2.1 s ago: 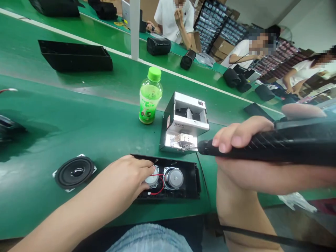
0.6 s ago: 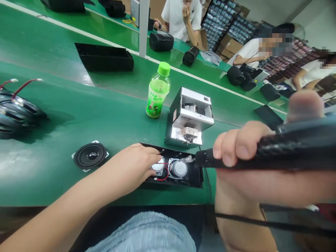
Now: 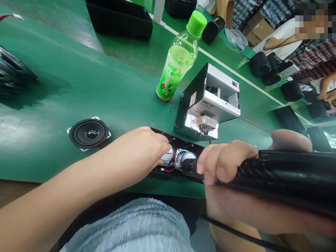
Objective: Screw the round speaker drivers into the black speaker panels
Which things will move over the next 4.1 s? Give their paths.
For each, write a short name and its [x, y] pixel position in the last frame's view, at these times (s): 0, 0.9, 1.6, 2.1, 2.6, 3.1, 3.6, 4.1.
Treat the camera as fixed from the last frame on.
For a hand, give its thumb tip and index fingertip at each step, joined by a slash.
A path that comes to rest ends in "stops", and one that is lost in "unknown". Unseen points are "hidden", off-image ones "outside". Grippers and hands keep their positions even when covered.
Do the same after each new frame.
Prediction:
black electric screwdriver: [278, 176] hidden hidden outside [318, 90] [259, 105] [265, 99] [266, 100]
left hand: [164, 161]/[161, 161] [165, 157]/[167, 159] [167, 159]/[174, 157] [175, 177]/[180, 170] [176, 179]/[180, 170] [175, 180]/[179, 170] [172, 178]/[179, 169] [173, 178]/[179, 169]

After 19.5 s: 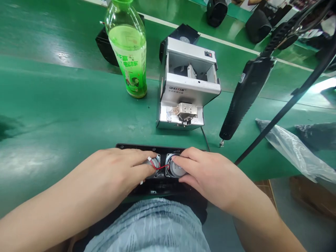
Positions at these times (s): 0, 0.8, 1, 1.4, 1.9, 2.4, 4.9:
black speaker panel: [162, 172] [162, 172] [162, 172] [160, 172] [138, 172] stops
round speaker driver: [153, 164] [154, 164] [153, 165] [145, 166] hidden hidden hidden
left hand: [145, 170]/[158, 172] [149, 170]/[157, 170] [148, 170]/[156, 170] [132, 186]/[145, 144] [155, 179]/[162, 164] [157, 175]/[165, 164] [175, 169]/[182, 176]
right hand: [182, 177]/[174, 165] [181, 176]/[172, 164] [193, 176]/[182, 163] [228, 112]/[229, 95] unknown

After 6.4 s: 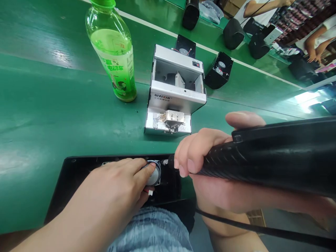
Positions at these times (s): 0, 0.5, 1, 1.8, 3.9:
left hand: [144, 180]/[153, 169] [144, 182]/[153, 171] [144, 181]/[150, 178] [142, 183]/[153, 168] [146, 187]/[153, 174]

